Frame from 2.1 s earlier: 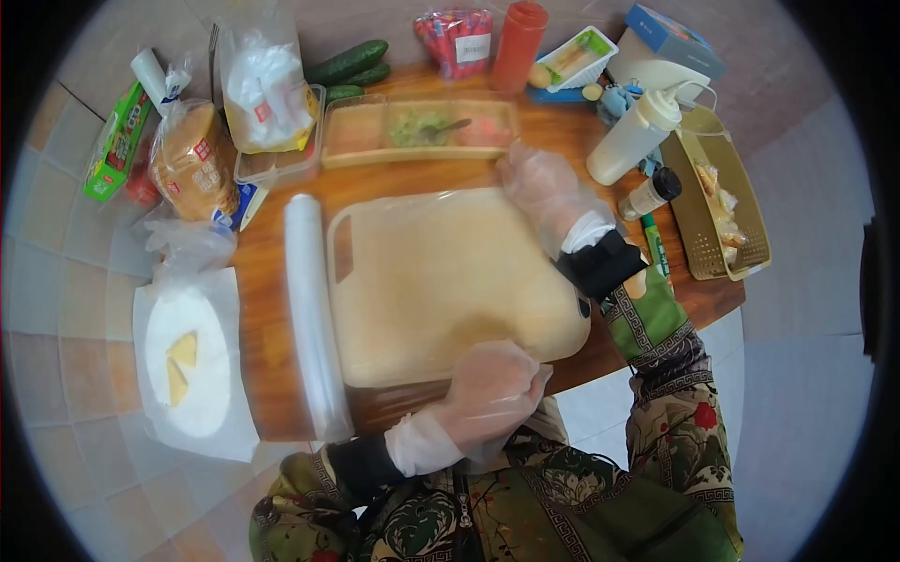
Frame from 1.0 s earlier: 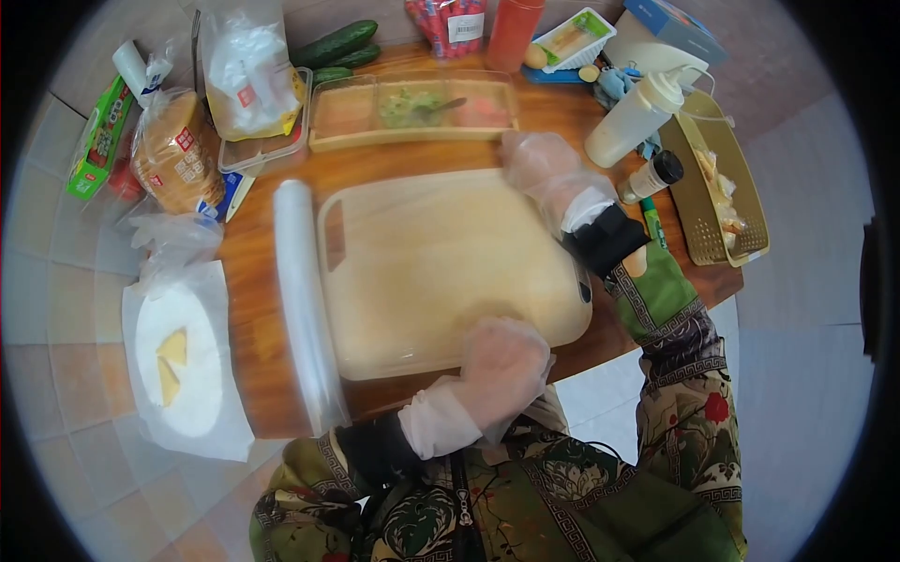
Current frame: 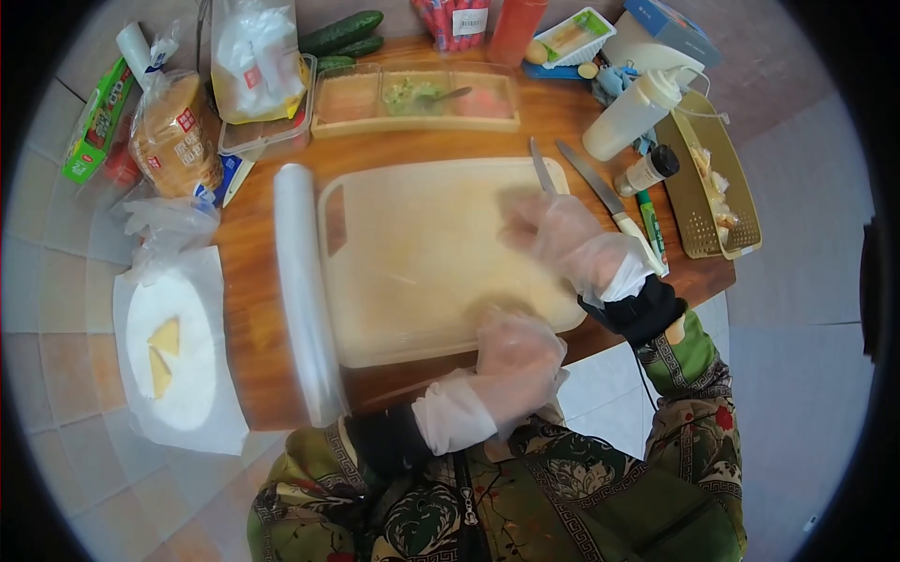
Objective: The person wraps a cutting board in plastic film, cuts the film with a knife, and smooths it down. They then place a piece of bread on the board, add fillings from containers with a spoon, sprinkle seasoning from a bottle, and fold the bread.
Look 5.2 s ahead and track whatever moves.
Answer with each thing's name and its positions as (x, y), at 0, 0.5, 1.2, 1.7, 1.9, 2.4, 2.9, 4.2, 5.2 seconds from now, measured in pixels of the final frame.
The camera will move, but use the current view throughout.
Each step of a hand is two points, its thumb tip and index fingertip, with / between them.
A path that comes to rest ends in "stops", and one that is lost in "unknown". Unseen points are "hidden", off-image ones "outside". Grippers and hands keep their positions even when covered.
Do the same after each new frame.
white-handled kitchen knife: (615, 208) (615, 208) (614, 210) (547, 256) (432, 304) (427, 298) (396, 300) (394, 289) (377, 244)
left hand: (559, 372)/(543, 361) (521, 312)/(517, 303) (512, 316)/(504, 267) (530, 324)/(526, 282) (529, 343)/(531, 303) (538, 362)/(547, 322) (546, 369)/(558, 332) (532, 381)/(546, 356) (541, 304)/(531, 264)
right hand: (509, 235)/(516, 222) (515, 236)/(522, 225) (614, 228)/(620, 213) (556, 237)/(566, 190) (424, 285)/(446, 231) (454, 271)/(452, 260) (405, 299)/(419, 286) (435, 252)/(430, 254) (408, 238)/(396, 232)

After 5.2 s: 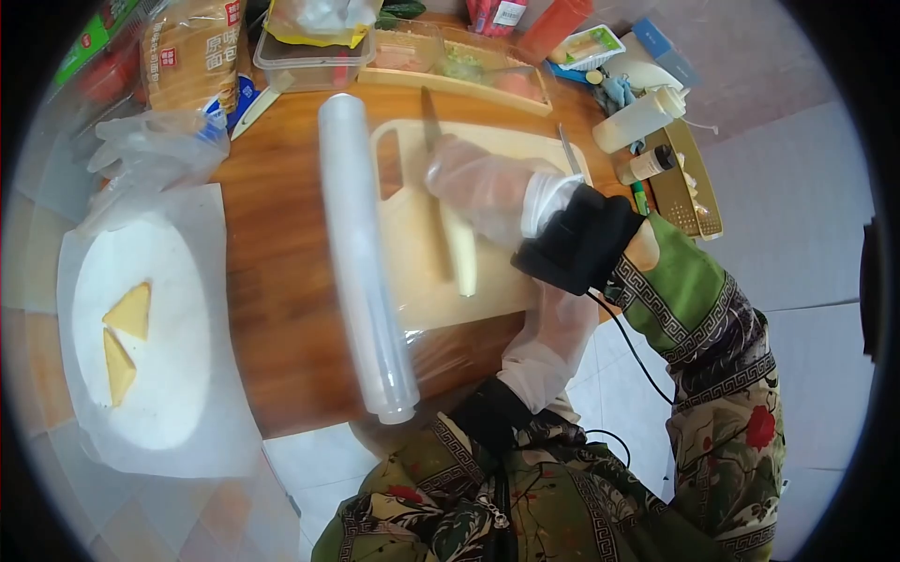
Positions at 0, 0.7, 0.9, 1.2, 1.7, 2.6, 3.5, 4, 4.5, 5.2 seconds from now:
white-handled kitchen knife: (446, 192) (458, 235) (461, 262) (465, 282) (466, 291) (468, 314) (464, 311) (458, 288) (627, 248) (630, 227)
left hand: (603, 258)/(603, 219) (609, 278)/(613, 236) (616, 289)/(624, 247) (608, 298)/(619, 261) (585, 303)/(596, 269) (574, 315)/(589, 289) (571, 323)/(590, 300) (565, 322)/(585, 297) (582, 286)/(577, 255) (556, 274)/(553, 258)
right hand: (467, 194)/(454, 187) (474, 236)/(467, 224) (503, 254)/(501, 236) (508, 268)/(504, 251) (503, 273)/(497, 255) (501, 309)/(493, 289) (503, 333)/(494, 311) (496, 319)/(481, 295) (623, 239)/(613, 231) (623, 213)/(633, 214)

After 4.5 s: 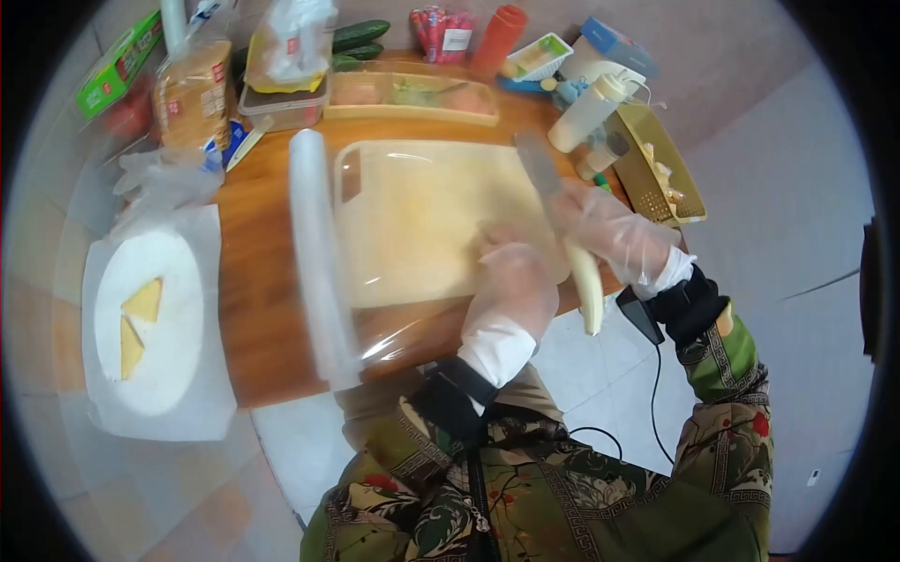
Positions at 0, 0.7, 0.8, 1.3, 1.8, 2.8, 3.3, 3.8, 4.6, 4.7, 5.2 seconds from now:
roll of plastic film: (318, 260) (318, 260) (318, 260) (318, 260) (318, 260) (318, 260) (318, 260) (314, 249) (312, 225) (312, 221) (314, 213)
sheet of clear plastic film: (422, 247) (422, 247) (422, 247) (422, 247) (422, 247) (413, 254) (417, 251) (416, 247) (414, 231) (413, 226) (415, 221)
white-handled kitchen knife: (565, 229) (586, 216) (586, 211) (569, 182) hidden hidden hidden hidden hidden hidden hidden
left hand: (532, 274)/(524, 245) (504, 265)/(499, 250) (499, 262)/(496, 248) (529, 269)/(524, 240) (527, 257)/(519, 227) (536, 271)/(524, 239) (376, 177)/(339, 157) (337, 181)/(294, 182) (332, 159)/(293, 163) (332, 157)/(291, 161) (334, 150)/(295, 158)
right hand: (556, 219)/(550, 215) (575, 202)/(589, 203) (576, 196)/(584, 200) (533, 196)/(531, 191) (494, 145)/(503, 151) (485, 144)/(494, 151) (485, 145)/(494, 151) (486, 145)/(494, 151) (487, 130)/(494, 136) (489, 127)/(497, 134) (491, 117)/(500, 125)

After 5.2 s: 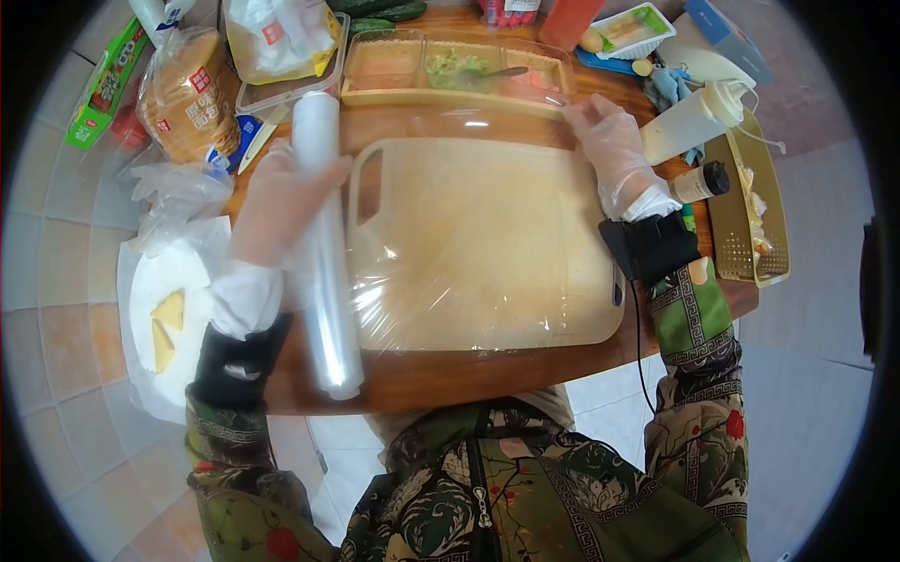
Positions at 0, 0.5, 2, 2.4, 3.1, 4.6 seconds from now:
roll of plastic film: (322, 243) (328, 251) (327, 254) (325, 254) (324, 266) (324, 292)
sheet of clear plastic film: (456, 229) (457, 233) (466, 240) (463, 236) (464, 241) (459, 271)
left hand: (345, 162)/(306, 164) (348, 166)/(308, 165) (352, 165)/(310, 168) (351, 165)/(311, 168) (348, 182)/(311, 179) (346, 211)/(303, 202)
right hand: (563, 109)/(574, 120) (558, 118)/(569, 120) (586, 199)/(579, 187) (586, 174)/(565, 152) (587, 179)/(567, 148) (582, 356)/(569, 354)

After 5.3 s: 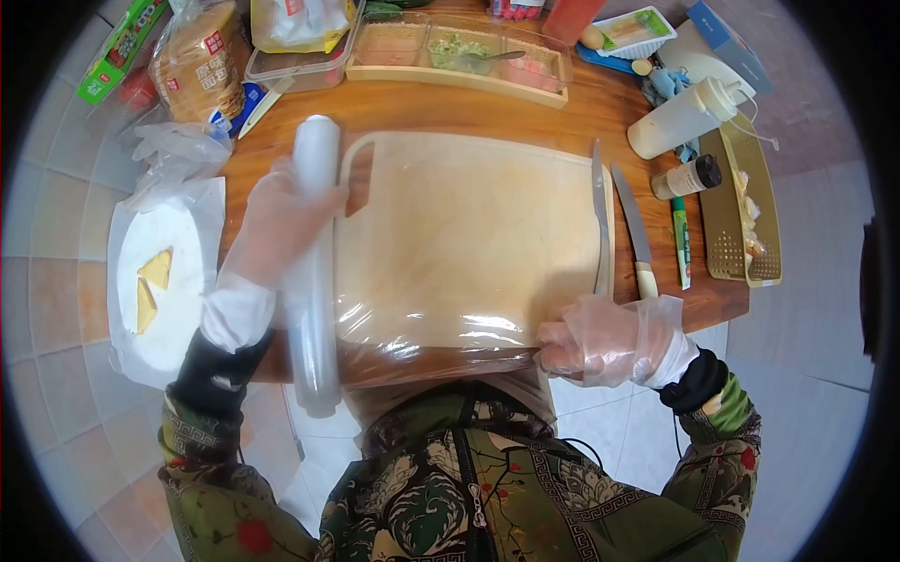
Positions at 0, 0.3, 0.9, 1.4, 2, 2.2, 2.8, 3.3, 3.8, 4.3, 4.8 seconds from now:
roll of plastic film: (311, 264) (313, 264) (313, 264) (313, 264) (310, 268) (310, 265) (321, 239) stops
white-handled kitchen knife: (643, 260) (643, 260) (643, 260) (643, 260) (643, 260) (643, 260) (642, 256) (630, 246) (463, 207) (423, 209) (401, 208)
left hand: (340, 189)/(302, 175) (340, 193)/(302, 173) (340, 194)/(305, 168) (337, 195)/(303, 166) (333, 198)/(301, 171) (340, 196)/(300, 163) (417, 321)/(427, 280) (429, 295)/(432, 244) (423, 295)/(448, 254) (425, 317)/(449, 281) (410, 328)/(429, 309)
right hand: (562, 371)/(542, 358) (553, 367)/(536, 358) (560, 318)/(542, 298) (556, 336)/(536, 312) (562, 357)/(531, 329) (569, 346)/(545, 321) (639, 258)/(648, 224) (623, 246)/(643, 175) (461, 197)/(464, 124) (420, 195)/(418, 141) (405, 184)/(403, 117)

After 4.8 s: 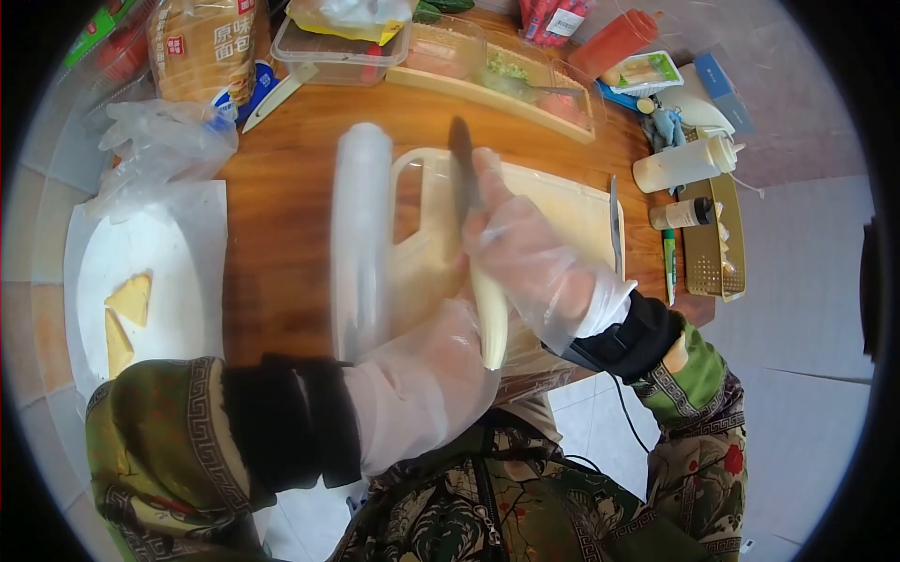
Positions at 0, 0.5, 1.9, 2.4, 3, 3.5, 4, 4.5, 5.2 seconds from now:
white-handled kitchen knife: (477, 243) (526, 215) (520, 77) (518, 60) (528, 72) (517, 69) (512, 67) (511, 73) (522, 54)
left hand: (458, 361)/(473, 340) (484, 367)/(517, 316) (488, 314)/(508, 265) (487, 316)/(507, 270) (488, 317)/(508, 268) (488, 311)/(509, 265) (465, 315)/(510, 269) (480, 316)/(510, 271) (489, 315)/(508, 268)
right hand: (475, 215)/(474, 141) (522, 205)/(513, 151) (519, 116)/(553, 70) (520, 86)/(551, 48) (538, 81)/(532, 53) (535, 83)/(495, 83) (516, 83)/(528, 56) (540, 85)/(500, 91) (523, 71)/(551, 53)

